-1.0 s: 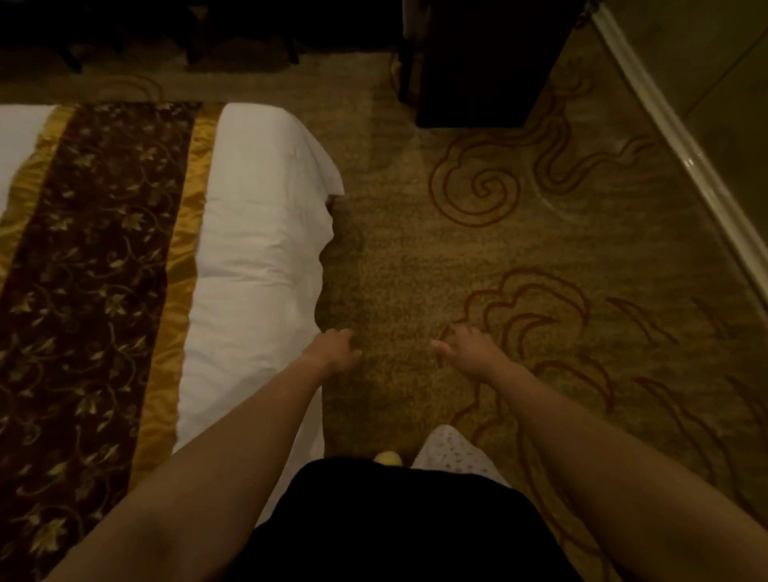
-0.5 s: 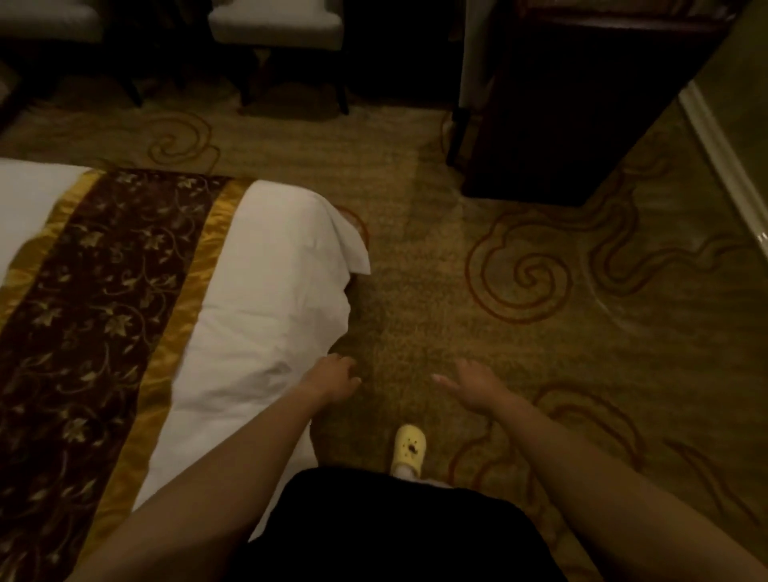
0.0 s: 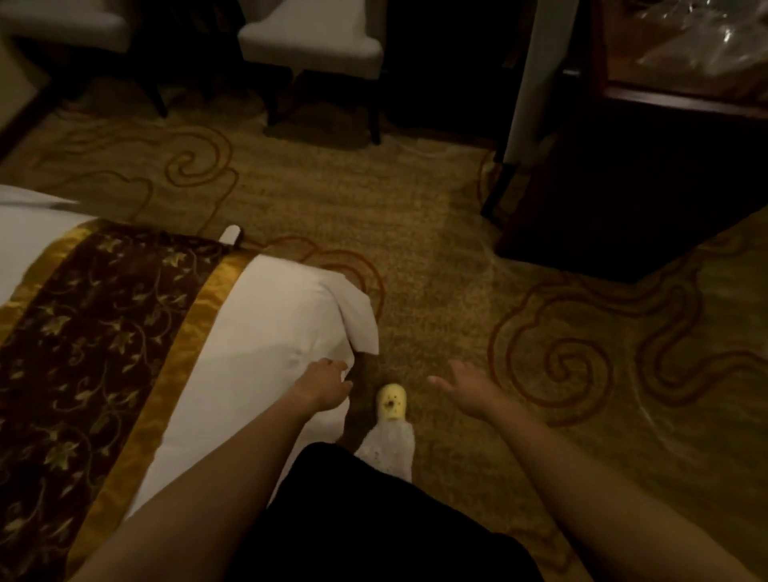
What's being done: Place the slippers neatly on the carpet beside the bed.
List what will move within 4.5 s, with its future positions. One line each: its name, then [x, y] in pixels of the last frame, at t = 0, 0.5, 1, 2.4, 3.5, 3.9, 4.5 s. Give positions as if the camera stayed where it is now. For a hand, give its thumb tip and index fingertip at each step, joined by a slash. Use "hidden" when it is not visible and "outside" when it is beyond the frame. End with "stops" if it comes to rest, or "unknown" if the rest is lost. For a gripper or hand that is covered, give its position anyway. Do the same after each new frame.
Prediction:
left hand: [351, 380]/[342, 362] [361, 220]/[351, 217] [344, 156]/[334, 165] [228, 100]/[230, 119] [177, 125]/[186, 138] [202, 192]/[207, 201] [232, 248]/[239, 260]
right hand: [428, 378]/[448, 364] [433, 191]/[449, 189] [396, 121]/[402, 117] [216, 57]/[208, 65] [142, 117]/[135, 130] [185, 196]/[184, 204] [226, 245]/[213, 251]

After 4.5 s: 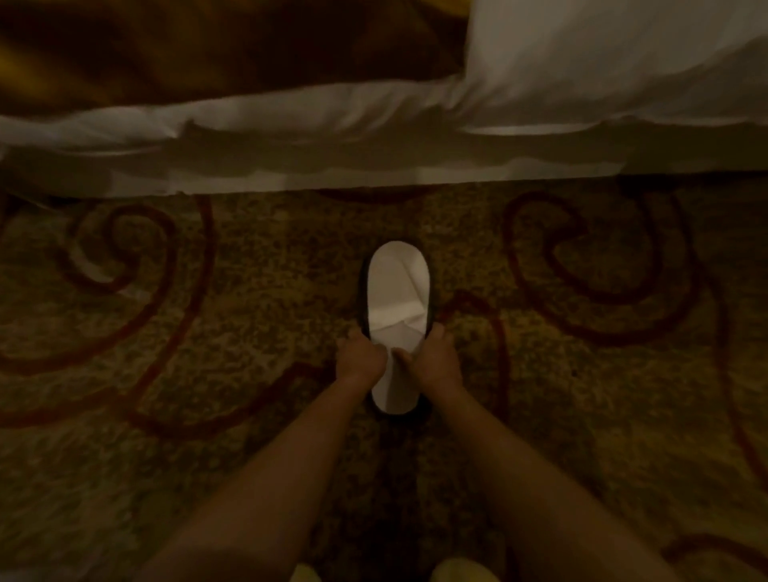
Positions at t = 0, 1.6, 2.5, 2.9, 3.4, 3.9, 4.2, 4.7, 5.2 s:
white slipper with dark trim: [397, 326] [454, 299] [454, 299] [454, 299] [454, 299] [457, 295] [417, 305] [421, 282] [444, 308]
white slipper with dark trim: hidden [359, 301] [329, 314] [347, 301] [340, 298] stops
left hand: [377, 345]/[351, 326] [328, 302]/[340, 304] [260, 316]/[265, 312] [305, 356]/[292, 344] [331, 353]/[306, 342] [352, 300]/[355, 298] [373, 269]/[354, 236] [371, 273]/[366, 255] [423, 355]/[403, 329]
right hand: [393, 346]/[430, 327] [375, 301]/[378, 306] [407, 298]/[417, 289] [349, 299]/[375, 280] [383, 297]/[412, 266] [428, 320]/[484, 290] [419, 343]/[440, 278] [454, 300]/[487, 256] [457, 317]/[479, 293]

